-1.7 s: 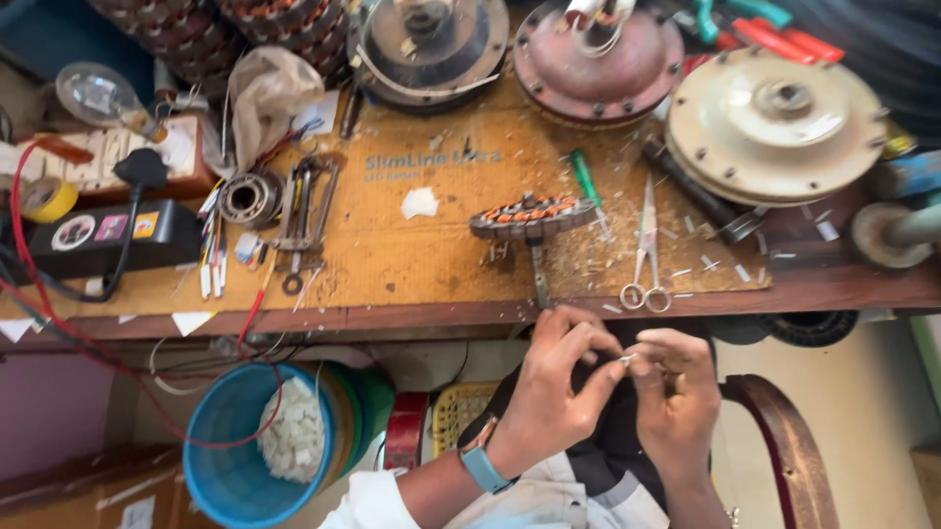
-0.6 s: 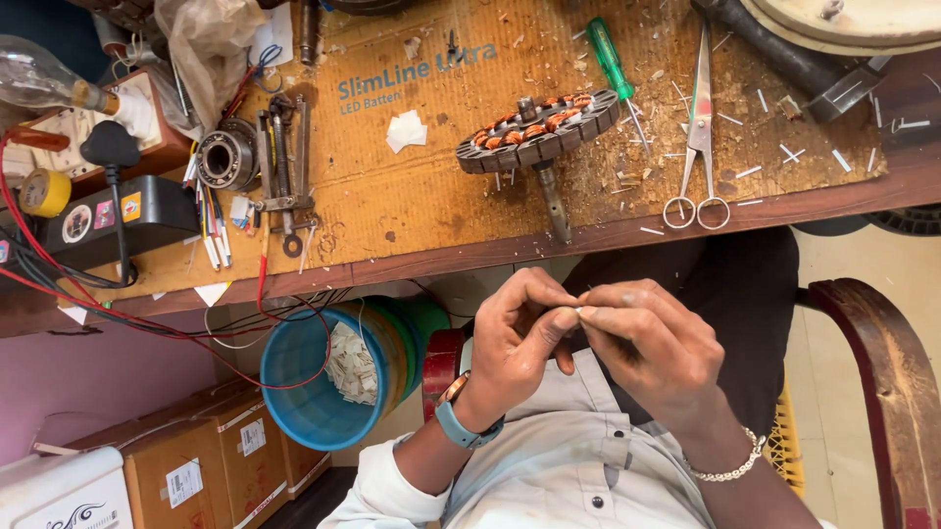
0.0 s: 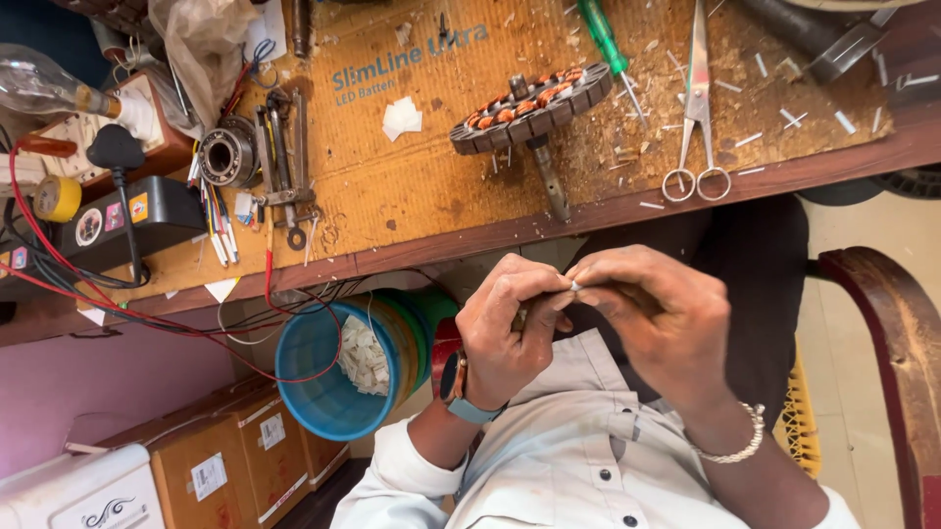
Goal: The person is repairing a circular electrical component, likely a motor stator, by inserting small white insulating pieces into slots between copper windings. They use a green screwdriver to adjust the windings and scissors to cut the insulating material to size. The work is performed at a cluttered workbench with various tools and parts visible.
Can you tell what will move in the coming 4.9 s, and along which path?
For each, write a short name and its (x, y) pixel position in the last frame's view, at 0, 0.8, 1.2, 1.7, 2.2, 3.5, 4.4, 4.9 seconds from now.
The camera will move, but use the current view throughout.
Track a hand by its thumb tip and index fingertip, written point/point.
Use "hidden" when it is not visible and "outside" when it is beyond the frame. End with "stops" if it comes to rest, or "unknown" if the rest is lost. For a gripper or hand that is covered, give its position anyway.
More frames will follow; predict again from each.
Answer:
copper-wound motor stator on shaft: (532, 112) (532, 112) (532, 112) (532, 112) (532, 112) (556, 147) (545, 145) (526, 158)
small folded white insulating piece: (573, 287) (570, 270) (573, 302) (596, 327) (596, 331) (693, 211) (582, 151) (556, 166)
left hand: (563, 285)/(556, 276) (561, 275)/(554, 258) (571, 320)/(573, 283) (589, 336)/(588, 300) (586, 337)/(576, 321) (559, 166)/(555, 109) (560, 166)/(569, 108) (528, 180)/(553, 107)
right hand: (575, 284)/(583, 269) (579, 273)/(587, 256) (591, 297)/(591, 285) (611, 319)/(614, 311) (607, 325)/(610, 320) (700, 198)/(717, 196) (607, 146)/(599, 133) (580, 172)/(577, 153)

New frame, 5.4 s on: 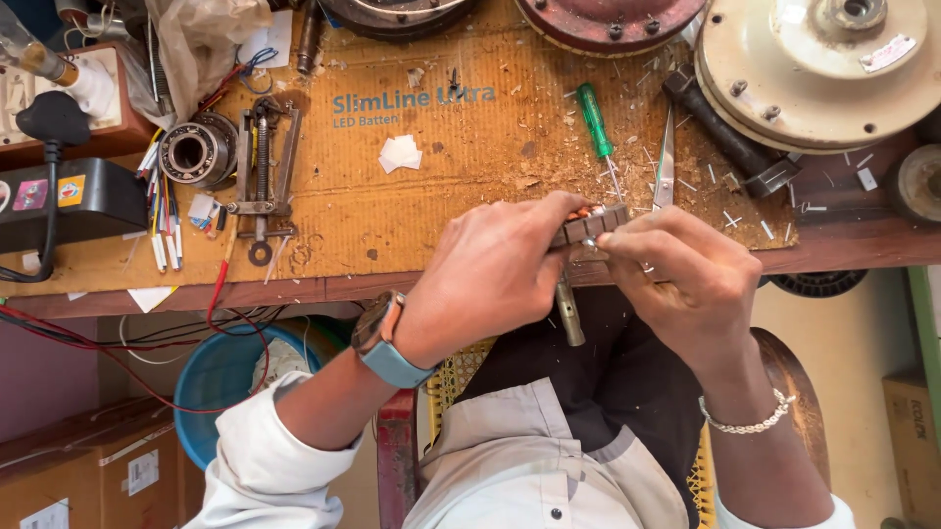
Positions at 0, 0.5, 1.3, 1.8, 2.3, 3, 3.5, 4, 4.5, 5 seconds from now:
copper-wound motor stator on shaft: (566, 231) (561, 228) (539, 230) (541, 248) (573, 229) (570, 214) (556, 216) (548, 212) stops
left hand: (558, 254)/(577, 201) (556, 248)/(559, 217) (540, 252)/(535, 230) (544, 268)/(559, 211) (573, 253)/(574, 205) (570, 244)/(561, 217) (567, 242)/(547, 223) (561, 236)/(560, 202) (558, 243)/(538, 222) (553, 243)/(529, 225)
right hand: (613, 243)/(611, 233) (613, 245)/(606, 235) (598, 247)/(588, 237) (609, 253)/(609, 247) (604, 234)/(618, 233) (613, 231)/(611, 220) (613, 227)/(603, 218) (582, 222)/(581, 214) (592, 229)/(574, 218) (586, 232)/(574, 224)

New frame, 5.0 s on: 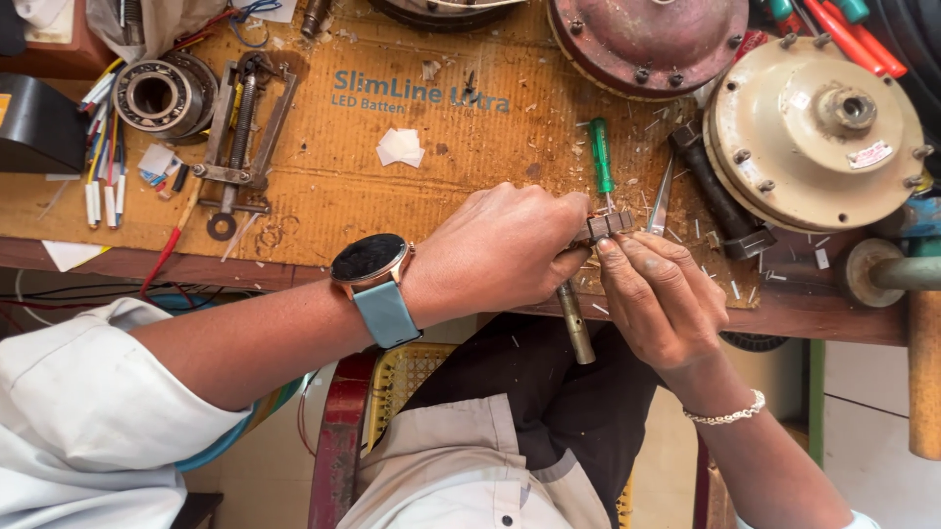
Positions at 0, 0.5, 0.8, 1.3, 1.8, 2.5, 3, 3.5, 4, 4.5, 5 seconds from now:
copper-wound motor stator on shaft: (591, 228) (577, 237) (572, 254) (561, 231) (561, 223) (567, 219) (563, 207) (557, 204) (555, 205) (575, 211) (573, 218)
left hand: (577, 253)/(554, 230) (566, 262)/(560, 237) (560, 270)/(588, 228) (549, 264)/(584, 190) (570, 258)/(559, 205) (572, 249)/(562, 204) (569, 243)/(558, 195) (561, 243)/(557, 191) (563, 244)/(552, 196) (581, 260)/(565, 202) (573, 249)/(563, 213)
right hand: (612, 248)/(608, 237) (605, 261)/(605, 242) (586, 266)/(619, 231) (571, 252)/(600, 204) (568, 248)/(600, 201) (571, 244)/(597, 201) (570, 234)/(596, 200) (578, 224)/(592, 211) (578, 228)/(591, 217) (578, 243)/(611, 199) (605, 239)/(611, 210)

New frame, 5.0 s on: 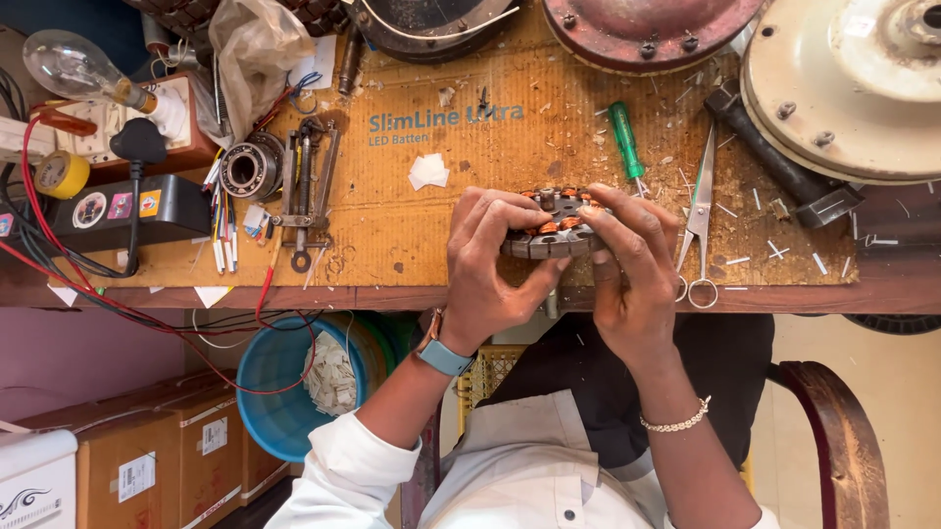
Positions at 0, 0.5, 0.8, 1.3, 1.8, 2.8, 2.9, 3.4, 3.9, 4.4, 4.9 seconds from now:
copper-wound motor stator on shaft: (553, 223) (552, 224) (558, 223) (561, 224) (562, 230) (580, 234) (582, 232) (584, 233) (575, 232) (578, 237) (585, 235)
green-handled screwdriver: (628, 151) (628, 151) (628, 151) (628, 151) (658, 105) (612, 367) (628, 380) (774, 355) (664, 296) (652, 324) (711, 328)
left hand: (559, 253)/(537, 220) (565, 254)/(563, 217) (571, 252)/(574, 222) (552, 251)/(574, 185) (549, 261)/(573, 197) (569, 269)/(586, 216) (565, 262)/(584, 216) (541, 254)/(597, 209) (563, 261)/(591, 208) (562, 262)/(591, 209) (580, 275)/(597, 210)
right hand: (594, 239)/(588, 210) (593, 242)/(593, 209) (600, 242)/(597, 215) (655, 190)/(644, 169) (656, 148)/(660, 59) (611, 379)/(615, 347) (632, 381)/(629, 350) (746, 379)/(774, 347) (617, 286)/(662, 280) (612, 307)/(681, 290) (689, 324)/(764, 312)

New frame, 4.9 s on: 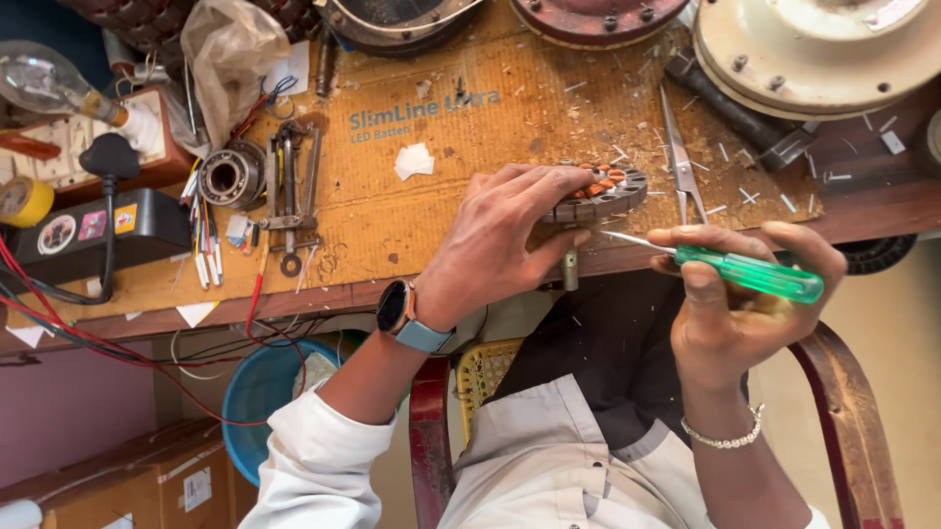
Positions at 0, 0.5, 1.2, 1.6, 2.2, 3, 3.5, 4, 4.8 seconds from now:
copper-wound motor stator on shaft: (581, 197) (583, 194) (586, 192) (584, 188) (572, 192) (581, 215) (557, 174) (563, 155) (563, 155)
green-handled screwdriver: (718, 266) (705, 242) (658, 293) (647, 287) (647, 87) (612, 115) stops
steel scissors: (682, 173) (682, 173) (682, 173) (682, 173) (682, 173) (682, 173) (682, 173) (682, 173) (742, 305)
left hand: (581, 238)/(590, 170) (582, 235)/(595, 165) (565, 221)/(595, 173) (562, 221)/(588, 166) (570, 232)/(576, 178) (557, 239)/(568, 186) (523, 197)/(551, 156) (529, 210)/(512, 130) (440, 256)/(411, 217)
right hand: (696, 261)/(766, 240) (669, 236)/(716, 215) (625, 275)/(667, 271) (611, 267)/(650, 261) (696, 87)/(701, 48) (597, 234)/(569, 164) (772, 244)/(767, 237) (697, 267)/(726, 238) (728, 294)/(727, 291)

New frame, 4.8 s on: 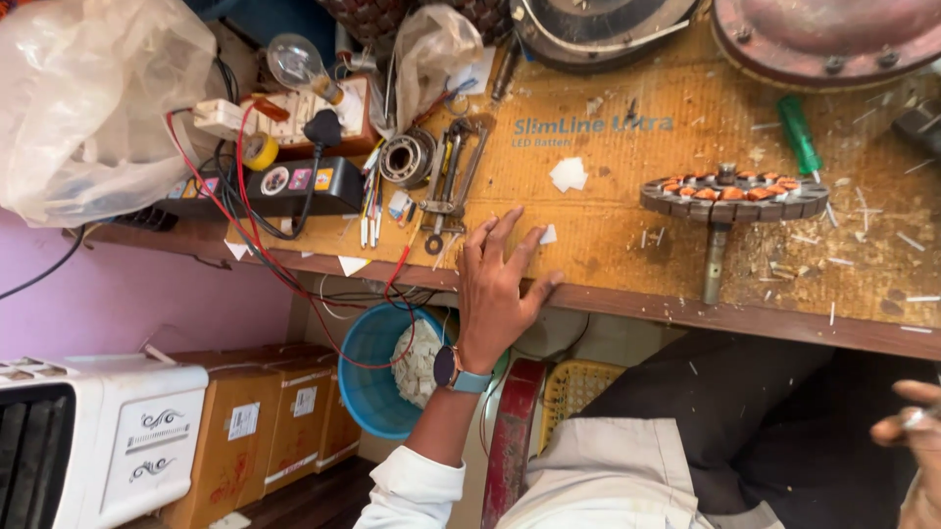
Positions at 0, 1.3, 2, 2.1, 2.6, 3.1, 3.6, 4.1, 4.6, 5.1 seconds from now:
steel scissors: (915, 419) (738, 438) (720, 439) (720, 440) (720, 440) (716, 436) (849, 429) (821, 426) (746, 451) (736, 451)
small flat white insulating piece: (548, 235) (725, 374) (706, 371) (705, 370) (702, 371) (691, 367) (711, 378) (720, 386) (733, 386) (725, 387)
left hand: (558, 276)/(540, 232) (717, 363)/(719, 354) (703, 359)/(705, 355) (702, 359)/(703, 356) (699, 358)/(698, 358) (686, 355)/(686, 355) (695, 364)/(697, 368) (710, 380)/(722, 369) (724, 379)/(728, 373) (720, 378)/(723, 377)
right hand: (896, 397)/(894, 392) (701, 527)/(700, 480) outside/(688, 486) outside/(687, 485) outside/(684, 484) (700, 528)/(694, 505) (740, 500)/(753, 457) (734, 498)/(742, 461) outside/(683, 485) outside/(697, 509)

